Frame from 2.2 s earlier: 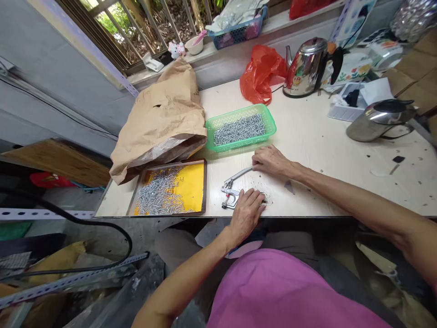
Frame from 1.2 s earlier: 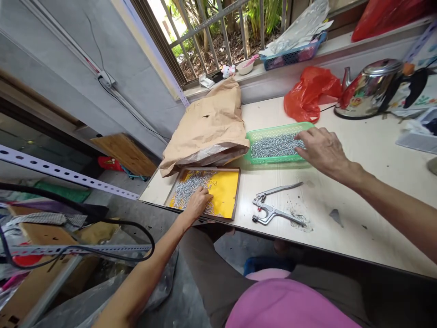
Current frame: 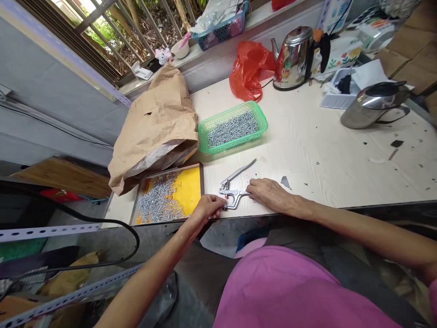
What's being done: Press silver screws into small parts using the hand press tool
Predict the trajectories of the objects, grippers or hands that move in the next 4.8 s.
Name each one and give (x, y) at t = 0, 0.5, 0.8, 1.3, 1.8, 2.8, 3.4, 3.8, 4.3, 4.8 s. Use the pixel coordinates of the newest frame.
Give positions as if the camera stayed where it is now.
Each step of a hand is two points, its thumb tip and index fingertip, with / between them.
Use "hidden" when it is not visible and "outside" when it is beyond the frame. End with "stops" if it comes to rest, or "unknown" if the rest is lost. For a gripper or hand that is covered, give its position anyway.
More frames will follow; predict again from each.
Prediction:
silver hand press pliers: (238, 192) (238, 192) (238, 191) (246, 188) (249, 185) (234, 196) (234, 199) (234, 199) (235, 196) (237, 195)
left hand: (229, 200)/(224, 206) (231, 200)/(223, 208) (230, 200)/(224, 208) (246, 197)/(246, 177) (251, 188)/(246, 186) (264, 210)/(262, 196) (203, 206)/(208, 199) (175, 207)/(179, 209) (202, 197)/(203, 200) (228, 202)/(221, 207)
right hand: (251, 194)/(252, 196) (251, 199)/(241, 172) (250, 194)/(241, 176) (254, 197)/(244, 174) (254, 185)/(256, 185) (230, 191)/(229, 191) (216, 158)/(217, 161) (242, 162)/(241, 159) (249, 199)/(249, 198) (250, 197)/(251, 197)

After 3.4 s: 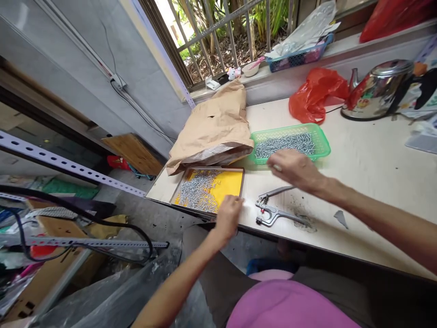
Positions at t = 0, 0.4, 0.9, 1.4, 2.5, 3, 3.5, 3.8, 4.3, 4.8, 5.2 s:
silver hand press pliers: (274, 210) (274, 210) (275, 208) (277, 208) (278, 208) (276, 207) (288, 205) (293, 206) (292, 204) (274, 209) (273, 209)
left hand: (240, 206)/(246, 201) (212, 198)/(214, 201) (242, 197)/(242, 200) (267, 210)/(258, 213) (269, 214)/(258, 216) (270, 214)/(258, 216) (286, 216)/(291, 198) (291, 216)/(291, 201) (293, 214)/(293, 199) (309, 234)/(311, 220) (309, 241)/(309, 229)
right hand: (271, 164)/(269, 168) (295, 176)/(293, 173) (291, 216)/(290, 216) (292, 215)/(292, 215) (291, 219)/(289, 205) (293, 216)/(291, 192) (295, 216)/(294, 200) (301, 213)/(300, 205) (298, 214)/(297, 201) (290, 184)/(291, 185) (257, 216)/(261, 219)

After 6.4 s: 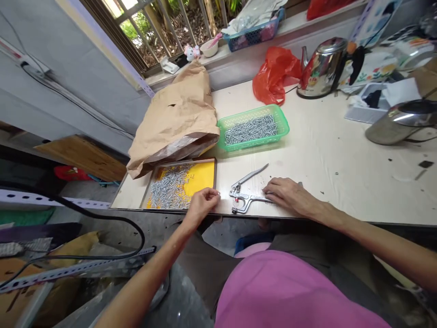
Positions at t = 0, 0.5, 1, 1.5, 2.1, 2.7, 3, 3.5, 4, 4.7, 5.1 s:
silver hand press pliers: (247, 197) (249, 196) (250, 196) (249, 196) (261, 190) (263, 190) (264, 187) (248, 193) stops
left hand: (219, 197)/(218, 197) (240, 203)/(234, 207) (242, 205)/(235, 209) (243, 205)/(234, 208) (259, 201)/(261, 184) (265, 194)/(261, 193) (265, 195)/(265, 183) (283, 214)/(282, 200) (285, 223)/(281, 210) (191, 202)/(191, 205) (216, 197)/(216, 198)
right hand: (267, 194)/(264, 194) (264, 200)/(263, 199) (264, 205)/(258, 183) (263, 203)/(256, 173) (267, 201)/(265, 187) (268, 192)/(269, 193) (269, 194)/(270, 183) (262, 166)/(262, 165) (228, 198)/(232, 200) (264, 161)/(262, 158) (259, 200)/(257, 198)

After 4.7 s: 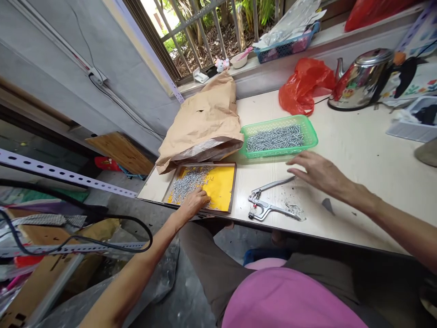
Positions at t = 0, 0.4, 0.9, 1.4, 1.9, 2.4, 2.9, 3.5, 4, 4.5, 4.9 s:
silver hand press pliers: (267, 206) (267, 204) (269, 203) (269, 203) (270, 204) (270, 203) (273, 201) (289, 200) (287, 197) (268, 199) (268, 200)
left hand: (209, 201)/(209, 204) (234, 200)/(234, 201) (257, 207)/(252, 210) (257, 209)/(253, 211) (262, 211)/(253, 213) (264, 212)/(253, 214) (264, 209)/(261, 201) (283, 211)/(288, 195) (287, 198)/(281, 197) (302, 224)/(304, 213) (304, 236)/(303, 227)
right hand: (289, 169)/(286, 166) (279, 209)/(277, 207) (283, 210)/(280, 209) (283, 207)/(283, 210) (280, 210)/(281, 208) (281, 213)/(277, 184) (282, 208)/(274, 191) (292, 212)/(294, 198) (290, 196)/(292, 197) (290, 176)/(291, 177) (256, 208)/(259, 209)

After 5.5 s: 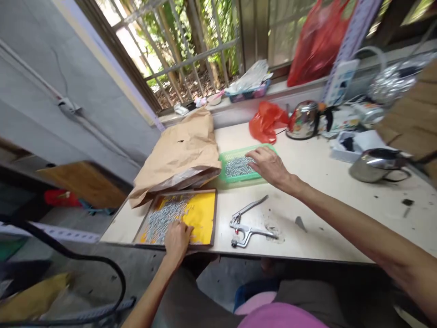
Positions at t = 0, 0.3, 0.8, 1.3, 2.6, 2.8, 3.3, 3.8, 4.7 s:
silver hand press pliers: (249, 229) (250, 224) (252, 226) (253, 226) (264, 220) (266, 220) (266, 221) (251, 225) (249, 231)
left hand: (190, 226)/(188, 232) (190, 222)/(191, 227) (245, 229)/(239, 236) (245, 234)/(235, 242) (262, 233)/(264, 212) (263, 230)/(264, 213) (265, 228)/(263, 219) (280, 245)/(281, 232) (187, 223)/(185, 227)
right hand: (250, 163)/(247, 161) (252, 215)/(252, 213) (267, 230)/(269, 233) (268, 229)/(269, 233) (271, 235)/(267, 214) (273, 232)/(273, 219) (268, 225)/(269, 219) (262, 199)/(263, 200) (250, 162)/(248, 162)

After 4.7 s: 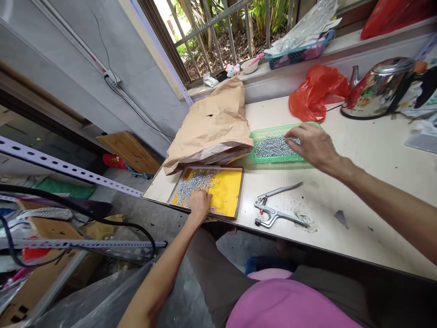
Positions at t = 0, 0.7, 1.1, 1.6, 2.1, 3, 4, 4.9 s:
silver hand press pliers: (274, 211) (277, 208) (280, 208) (281, 208) (283, 203) (294, 202) (281, 210) (280, 211)
left hand: (210, 194)/(207, 198) (257, 202)/(255, 205) (266, 213)/(262, 218) (268, 215)/(263, 220) (279, 213)/(277, 203) (293, 212)/(296, 201) (274, 218)/(278, 213) (256, 205)/(254, 203)
right hand: (287, 139)/(285, 139) (295, 215)/(296, 217) (296, 213)/(297, 216) (296, 217)/(288, 184) (296, 211)/(290, 193) (296, 204)/(299, 199) (263, 176)/(261, 178) (298, 210)/(292, 209)

